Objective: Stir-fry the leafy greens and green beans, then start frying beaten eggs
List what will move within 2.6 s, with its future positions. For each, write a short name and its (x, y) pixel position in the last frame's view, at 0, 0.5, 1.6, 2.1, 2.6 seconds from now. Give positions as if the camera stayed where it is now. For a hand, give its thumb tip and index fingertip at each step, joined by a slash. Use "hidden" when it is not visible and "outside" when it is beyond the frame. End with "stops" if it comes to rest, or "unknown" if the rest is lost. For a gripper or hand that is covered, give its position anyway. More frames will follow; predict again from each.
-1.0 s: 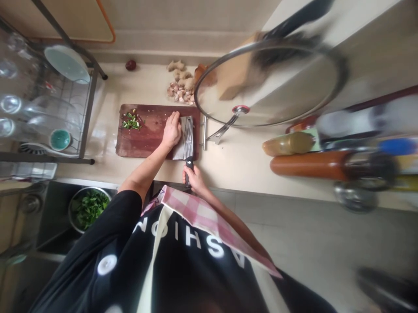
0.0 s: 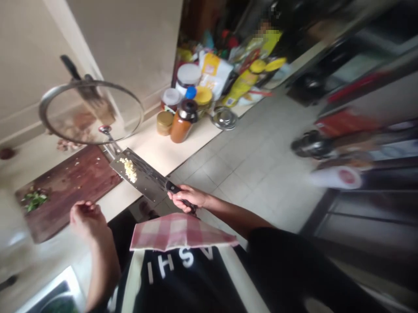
cleaver with black handle: (145, 177) (314, 147) (398, 1) outside outside
chopped garlic: (129, 169) (293, 130) outside outside hidden
right hand: (172, 196)/(172, 196) (348, 179)/(329, 182) (412, 19)/(399, 29) outside outside

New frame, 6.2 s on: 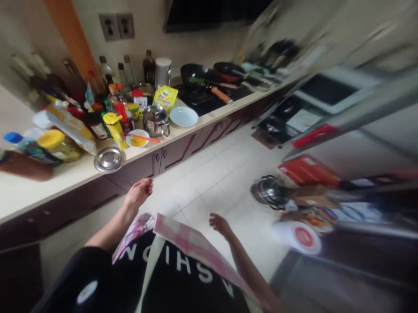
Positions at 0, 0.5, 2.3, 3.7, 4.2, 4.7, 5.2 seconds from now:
metal spatula with wooden handle: (219, 83) (219, 83) hidden (232, 64) (220, 67) (217, 62) hidden
left hand: (154, 180)/(151, 183) (201, 131)/(202, 133) (233, 97)/(229, 101) stops
right hand: (208, 211)/(208, 212) (243, 112)/(243, 111) unknown

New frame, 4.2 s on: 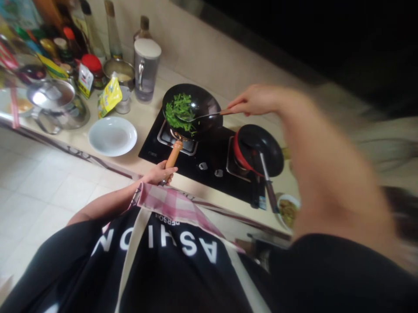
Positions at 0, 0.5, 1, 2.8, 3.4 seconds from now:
metal spatula with wooden handle: (209, 115) (212, 104) hidden hidden (203, 122)
chopped green beans: (180, 113) (183, 114) hidden hidden (186, 120)
right hand: (228, 112)/(230, 110) (223, 103)/(227, 102) unknown

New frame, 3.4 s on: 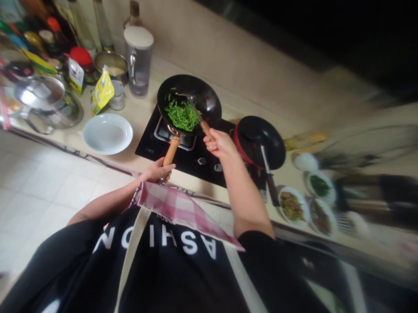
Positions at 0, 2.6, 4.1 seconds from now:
black wok with wooden handle: (189, 104) (189, 110) (189, 113)
metal spatula with wooden handle: (199, 116) (202, 138) (202, 138)
chopped green beans: (182, 115) (187, 123) (187, 123)
stove control knob: (202, 161) (210, 167) (206, 166)
left hand: (177, 164)/(170, 164) (185, 172)/(178, 164) (175, 169)/(172, 167)
right hand: (210, 131)/(207, 133) (207, 168)/(209, 168) (212, 182)/(214, 178)

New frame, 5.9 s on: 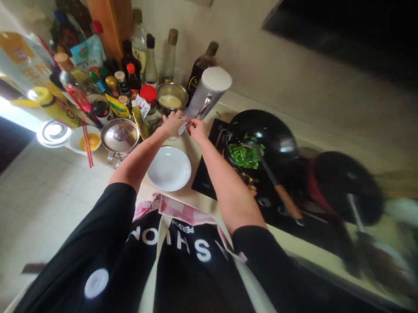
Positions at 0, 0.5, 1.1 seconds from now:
grey salt container lid: (181, 126) (172, 117) (172, 116)
left hand: (183, 138)/(187, 121) (178, 120)/(179, 108) (175, 117)/(176, 109)

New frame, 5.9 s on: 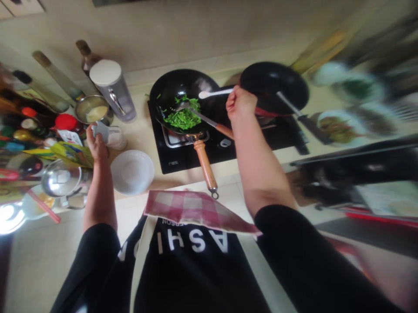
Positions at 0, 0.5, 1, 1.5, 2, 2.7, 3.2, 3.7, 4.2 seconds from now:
small white spoon: (214, 93) (201, 100) (163, 104) (117, 138) (120, 138) (150, 114) (204, 102) (170, 104) (118, 141)
right hand: (233, 79)/(234, 92) (218, 85)/(220, 96) (175, 90)/(179, 98) (116, 134)/(119, 138) (121, 134)/(123, 138) (166, 105)/(170, 110) (222, 89)/(222, 100) (187, 92)/(189, 101) (118, 137)/(119, 141)

